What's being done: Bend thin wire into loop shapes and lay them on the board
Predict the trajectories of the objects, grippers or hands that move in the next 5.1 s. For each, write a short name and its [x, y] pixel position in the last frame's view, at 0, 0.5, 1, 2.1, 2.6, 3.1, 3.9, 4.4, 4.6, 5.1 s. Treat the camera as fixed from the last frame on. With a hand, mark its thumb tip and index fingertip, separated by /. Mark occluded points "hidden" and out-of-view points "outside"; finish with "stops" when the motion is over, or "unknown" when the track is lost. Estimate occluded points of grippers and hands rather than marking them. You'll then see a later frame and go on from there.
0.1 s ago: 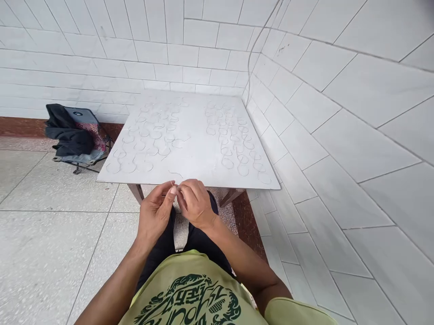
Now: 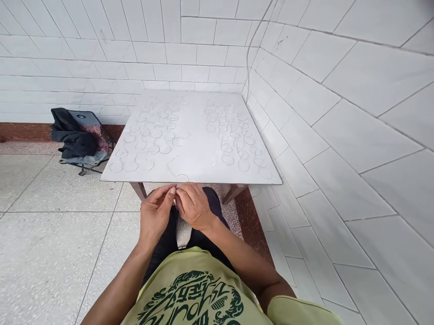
thin wire piece: [176, 180] [183, 215] [190, 221] [182, 233] [183, 231] [187, 225] [185, 231] [183, 240] [184, 242] [184, 233]
left hand: [175, 191]/[176, 186] [177, 215]/[178, 209] [187, 227]/[190, 219] [185, 222]/[184, 227] [187, 221]/[187, 226] [185, 222]/[187, 219] [186, 222]/[187, 227] [191, 232]/[190, 237] [192, 236]/[190, 242] [188, 223]/[188, 230]
right hand: [176, 195]/[173, 196] [191, 216]/[190, 207] [197, 232]/[188, 226] [186, 237]/[181, 236] [189, 233]/[182, 231] [190, 224]/[189, 224] [191, 224]/[191, 217] [193, 225]/[192, 231] [192, 224]/[193, 234] [187, 228]/[189, 237]

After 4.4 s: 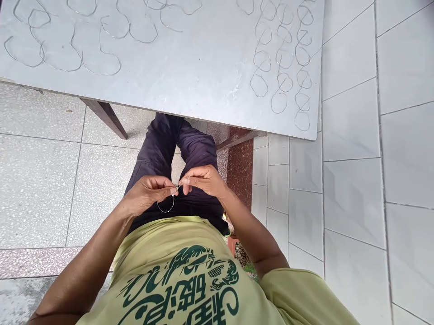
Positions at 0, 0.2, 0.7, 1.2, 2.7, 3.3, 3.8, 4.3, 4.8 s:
thin wire piece: [167, 199] [168, 202] [170, 189] [167, 172] [171, 188] [171, 187] [167, 173] [166, 172] [165, 178]
left hand: [179, 191]/[177, 194] [180, 198]/[178, 203] [175, 178]/[174, 185] [174, 175]/[175, 173] [168, 185]/[170, 187] [170, 185]/[172, 183] [163, 174]/[165, 175] [154, 168]/[162, 172] [159, 170]/[160, 181]
right hand: [183, 182]/[180, 187] [182, 182]/[181, 192] [174, 185]/[176, 193] [170, 184]/[173, 189] [179, 182]/[172, 183] [181, 179]/[172, 180] [177, 173]/[180, 177] [172, 175]/[179, 186] [173, 178]/[184, 186]

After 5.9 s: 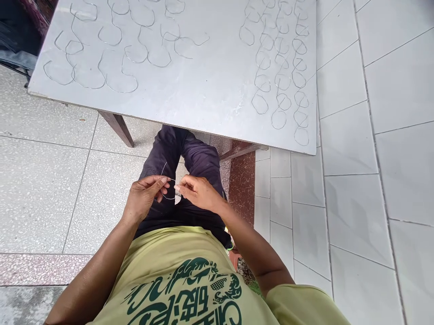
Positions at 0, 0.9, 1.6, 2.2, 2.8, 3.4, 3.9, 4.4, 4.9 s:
thin wire piece: [168, 183] [174, 186] [193, 166] [248, 47] [241, 54] stops
thin wire piece: [190, 44] [190, 44] [190, 44] [190, 44] [190, 44] [183, 41] [194, 69] [204, 89] [196, 110]
left hand: [168, 180]/[170, 180] [174, 182]/[177, 187] [163, 176]/[166, 180] [161, 174]/[161, 177] [161, 174]/[162, 176] [160, 175]/[162, 179] [159, 176]/[162, 179] [160, 177]/[162, 180] [163, 178]/[164, 181]
right hand: [176, 189]/[182, 194] [183, 192]/[171, 190] [199, 170]/[196, 170] [256, 54]/[251, 56] [254, 44]/[253, 47] [199, 44]/[193, 48] [207, 66]/[201, 72] [195, 123]/[201, 112] [205, 137]/[197, 130]

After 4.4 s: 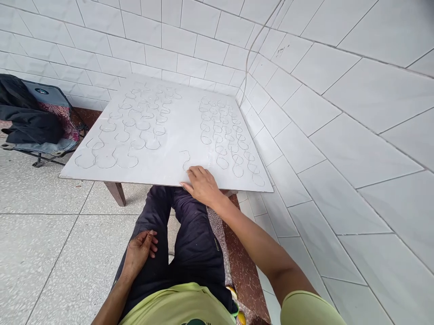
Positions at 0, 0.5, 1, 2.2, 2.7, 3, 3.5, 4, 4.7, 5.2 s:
thin wire piece: [186, 162] [182, 174] [165, 204] [163, 232] [162, 233] [161, 233] [164, 238] [167, 237] [162, 231] [162, 225]
left hand: [155, 232]/[157, 235] [158, 233]/[159, 236] [163, 206]/[166, 203] [158, 225]/[164, 226] [153, 226]/[158, 225] [154, 227]/[159, 225] [162, 235]/[155, 245] [163, 235]/[155, 251] [158, 233]/[163, 239] [160, 236]/[161, 231]
right hand: [182, 182]/[186, 174] [191, 191]/[184, 186] [176, 227]/[169, 224] [174, 222]/[177, 226] [176, 226]/[175, 231] [177, 225]/[174, 230] [178, 226]/[171, 228] [184, 220]/[176, 214] [173, 223]/[174, 229] [172, 230]/[164, 228]

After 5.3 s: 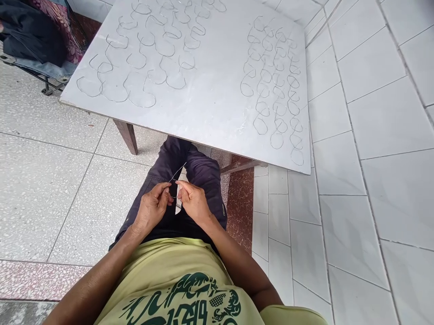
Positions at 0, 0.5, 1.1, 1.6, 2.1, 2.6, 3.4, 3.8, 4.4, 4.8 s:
thin wire piece: [174, 181] [179, 187] [179, 191] [177, 190] [179, 185] [179, 189] [183, 189] [183, 174] [257, 105] [248, 96]
left hand: [170, 191]/[173, 185] [174, 193]/[177, 192] [179, 199]/[183, 201] [170, 189]/[175, 189] [172, 189]/[175, 191] [177, 192]/[181, 199] [178, 195]/[178, 196] [181, 183]/[180, 183] [179, 189]/[175, 184] [172, 196]/[169, 192]
right hand: [182, 188]/[173, 184] [182, 190]/[176, 198] [181, 187]/[174, 183] [179, 184]/[181, 193] [186, 184]/[179, 190] [177, 189]/[172, 191] [184, 187]/[180, 188] [192, 183]/[197, 193] [257, 105]/[252, 117] [251, 98]/[249, 105]

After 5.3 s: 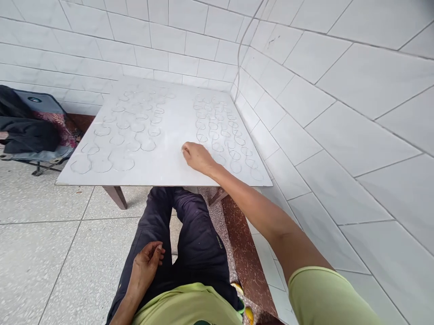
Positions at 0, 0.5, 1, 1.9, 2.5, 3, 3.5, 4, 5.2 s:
thin wire piece: [148, 144] [156, 157] [167, 175] [163, 210] [163, 216] [162, 222] [163, 222] [162, 226] [160, 223]
left hand: [163, 246]/[164, 245] [161, 245]/[163, 246] [160, 233]/[163, 236] [154, 206]/[161, 204] [152, 215]/[155, 224] [149, 223]/[153, 213] [153, 225]/[155, 218] [155, 225]/[155, 229] [161, 225]/[159, 218]
right hand: [184, 151]/[182, 153] [156, 171]/[159, 159] [174, 192]/[168, 189] [172, 215]/[170, 218] [170, 218]/[169, 220] [169, 221]/[167, 219] [172, 221]/[166, 214] [171, 223]/[163, 218] [171, 227]/[165, 218]

